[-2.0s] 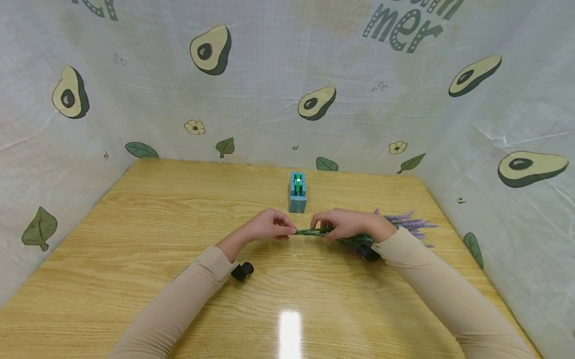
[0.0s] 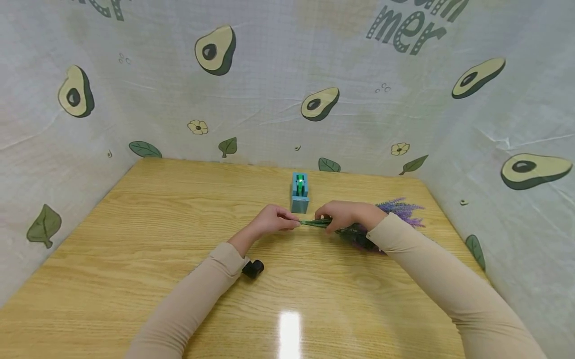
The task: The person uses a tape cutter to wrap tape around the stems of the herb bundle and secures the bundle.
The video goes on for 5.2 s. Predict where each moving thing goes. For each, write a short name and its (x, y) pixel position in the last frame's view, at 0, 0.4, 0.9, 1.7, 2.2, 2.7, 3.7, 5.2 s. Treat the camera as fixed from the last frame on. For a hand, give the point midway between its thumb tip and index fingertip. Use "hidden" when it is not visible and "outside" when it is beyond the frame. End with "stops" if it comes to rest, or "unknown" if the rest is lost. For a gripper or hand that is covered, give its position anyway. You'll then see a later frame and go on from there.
purple lavender herb bundle: (359, 229) (361, 222) (360, 232) (361, 224) (358, 225) (358, 223) (359, 224) (360, 213)
left hand: (299, 225) (301, 222) (300, 217) (301, 215) (299, 215) (298, 209) (299, 209) (299, 200)
right hand: (321, 230) (324, 226) (321, 228) (324, 223) (321, 221) (321, 218) (321, 215) (319, 212)

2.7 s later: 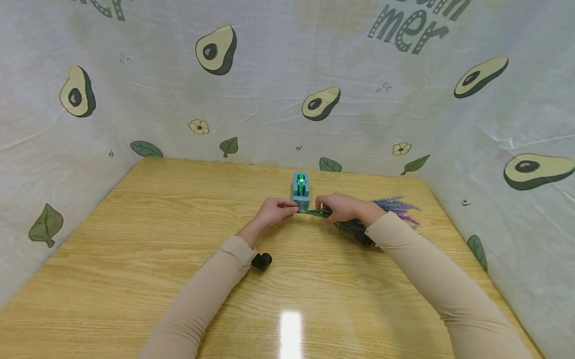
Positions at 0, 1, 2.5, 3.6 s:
purple lavender herb bundle: (359, 223) (360, 224) (361, 214) (368, 214)
left hand: (299, 209) (300, 209) (300, 200) (302, 224)

